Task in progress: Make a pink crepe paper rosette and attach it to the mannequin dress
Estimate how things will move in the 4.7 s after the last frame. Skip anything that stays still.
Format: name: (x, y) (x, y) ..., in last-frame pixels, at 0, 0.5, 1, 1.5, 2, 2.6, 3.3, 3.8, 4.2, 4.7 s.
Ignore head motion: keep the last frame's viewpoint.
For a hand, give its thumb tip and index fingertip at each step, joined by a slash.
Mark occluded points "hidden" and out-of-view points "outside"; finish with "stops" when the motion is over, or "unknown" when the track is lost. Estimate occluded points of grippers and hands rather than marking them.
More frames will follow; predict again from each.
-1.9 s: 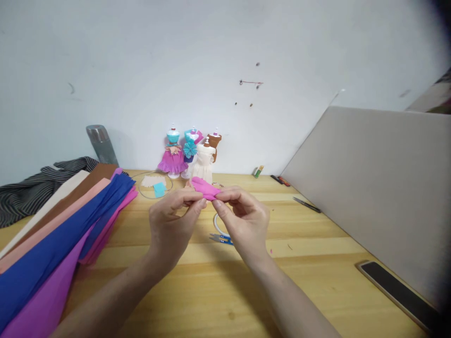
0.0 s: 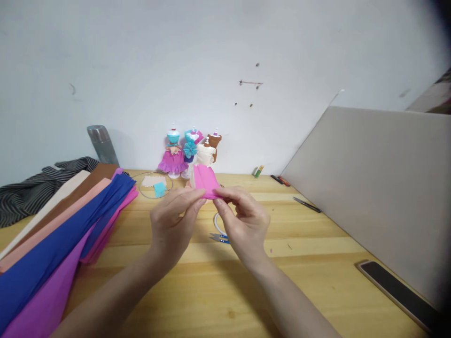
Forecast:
right hand: (217, 199)/(213, 193) (217, 196)/(212, 201) (215, 198)/(217, 204) (217, 198)/(215, 200) (215, 196)/(211, 196) (215, 197)/(213, 200) (217, 199)/(215, 203) (216, 197)/(210, 196) (213, 198)/(212, 200) (215, 199)/(214, 202)

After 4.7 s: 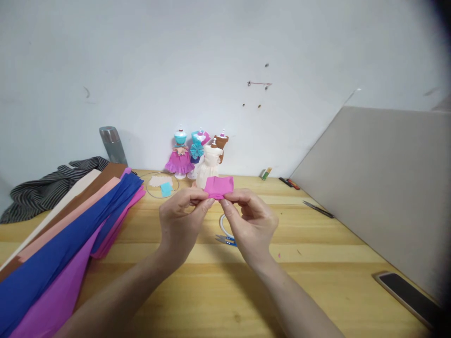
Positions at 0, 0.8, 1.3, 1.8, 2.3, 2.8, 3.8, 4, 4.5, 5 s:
pink crepe paper strip: (218, 189) (216, 189) (216, 189) (215, 190) (216, 191) (215, 192) (215, 194) (215, 193) (213, 194) (210, 198)
left hand: (210, 198)/(210, 200) (207, 195)/(211, 197) (209, 196)/(209, 197) (209, 198)/(210, 198) (208, 194)/(214, 193) (206, 193)/(210, 197) (207, 194)/(214, 197) (206, 193)/(213, 192) (204, 192)/(209, 196) (217, 211)/(220, 182)
right hand: (223, 200)/(223, 203) (224, 198)/(220, 197) (224, 196)/(222, 200) (223, 198)/(221, 199) (224, 197)/(219, 194) (225, 196)/(220, 198) (224, 197)/(219, 193) (223, 196)/(221, 190) (222, 195)/(219, 197) (222, 197)/(219, 203)

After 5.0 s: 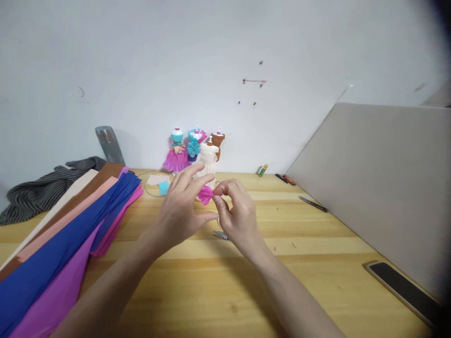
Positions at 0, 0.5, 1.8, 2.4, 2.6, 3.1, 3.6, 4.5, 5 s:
pink crepe paper strip: (206, 194) (202, 196) (201, 199) (199, 201) (195, 205) (182, 235) (182, 252) (182, 247) (186, 257)
blue thread snips: (224, 236) (224, 236) (224, 236) (224, 236) (224, 236) (224, 236) (225, 237) (216, 250) (203, 282)
left hand: (213, 207)/(215, 179) (204, 195)/(207, 196) (201, 197)/(207, 200) (201, 209)/(208, 186) (198, 205)/(203, 207) (181, 236)/(179, 244) (178, 250)/(183, 255) (180, 250)/(180, 253) (180, 259)/(185, 264)
right hand: (217, 193)/(214, 199) (213, 195)/(211, 201) (204, 206)/(205, 187) (208, 204)/(207, 207) (203, 207)/(204, 212) (201, 225)/(200, 221) (230, 249)/(226, 245) (216, 256)/(214, 255) (201, 281)/(201, 286)

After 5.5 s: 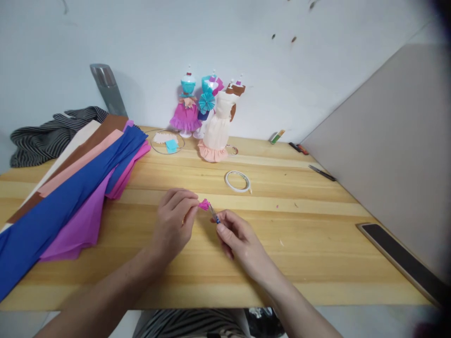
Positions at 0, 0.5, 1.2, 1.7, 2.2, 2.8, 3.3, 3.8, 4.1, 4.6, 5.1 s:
pink crepe paper strip: (202, 205) (205, 206) (208, 210) (208, 212) (208, 214) (209, 217) (209, 216) (209, 215) (212, 219) (212, 220) (204, 205)
blue thread snips: (217, 219) (217, 218) (222, 226) (222, 228) (221, 227) (220, 225) (219, 223) (221, 224) (222, 226) (223, 225) (229, 221)
left hand: (195, 203)/(202, 207) (198, 205)/(205, 209) (202, 209)/(206, 216) (201, 210)/(206, 218) (200, 212)/(207, 220) (202, 214)/(207, 221) (201, 213)/(208, 219) (197, 213)/(208, 217) (202, 216)/(209, 223) (202, 216)/(211, 223) (199, 206)/(202, 211)
right hand: (214, 222)/(220, 231) (214, 222)/(217, 229) (221, 228)/(222, 235) (216, 231)/(220, 237) (215, 230)/(220, 236) (216, 227)/(222, 236) (217, 226)/(226, 238) (224, 227)/(228, 240) (221, 228)/(229, 239) (225, 224)/(232, 241) (229, 221)/(220, 221)

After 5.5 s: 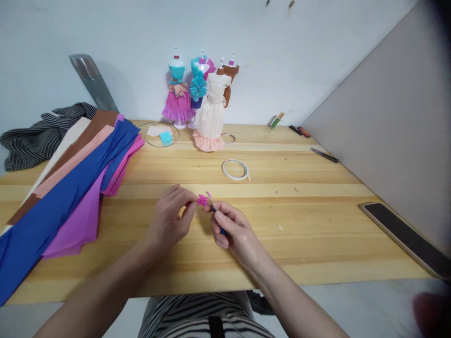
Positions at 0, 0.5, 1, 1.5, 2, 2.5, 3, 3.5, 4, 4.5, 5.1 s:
pink crepe paper strip: (201, 200) (200, 200) (205, 207) (203, 204) (201, 201) (194, 205) (195, 216) (196, 221) (197, 222) (198, 222) (196, 227)
blue thread snips: (215, 211) (217, 206) (219, 211) (228, 205) (227, 203) (221, 210) (213, 218) (212, 220) stops
left hand: (194, 200)/(200, 206) (194, 199)/(198, 207) (198, 207)/(201, 213) (202, 212)/(205, 189) (210, 210)/(212, 200) (200, 208)/(201, 209) (198, 224)/(204, 227) (200, 232)/(204, 236) (201, 233)/(205, 238) (201, 232)/(205, 238) (194, 238)/(199, 245)
right hand: (214, 210)/(206, 212) (216, 208)/(211, 212) (200, 218)/(200, 202) (210, 206)/(218, 213) (203, 208)/(208, 211) unknown

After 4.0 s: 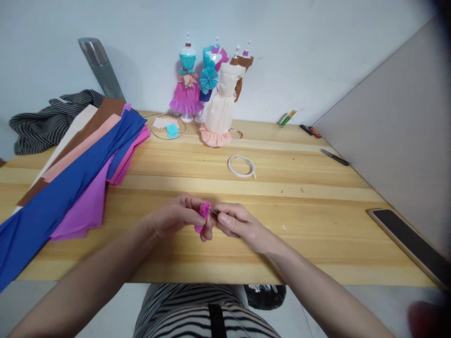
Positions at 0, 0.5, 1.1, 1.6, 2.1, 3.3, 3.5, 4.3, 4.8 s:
pink crepe paper strip: (202, 215) (203, 215) (201, 220) (203, 231) (203, 232) (203, 230) (204, 214) (202, 209) (201, 202)
blue thread snips: (216, 214) (215, 214) (218, 216) (220, 223) (222, 225) (223, 220) (231, 197) (230, 206) (230, 206)
left hand: (206, 226)/(210, 231) (206, 225)/(210, 231) (199, 230)/(204, 238) (199, 242)/(196, 246) (199, 242)/(193, 245) (198, 241)/(193, 243) (207, 223)/(202, 228) (206, 216)/(210, 218) (195, 189)/(208, 207)
right hand: (217, 216)/(212, 232) (215, 214)/(221, 232) (221, 218)/(220, 232) (220, 228)/(224, 239) (223, 232)/(224, 241) (224, 222)/(236, 232) (229, 202)/(233, 214) (210, 216)/(194, 192) (202, 197)/(204, 193)

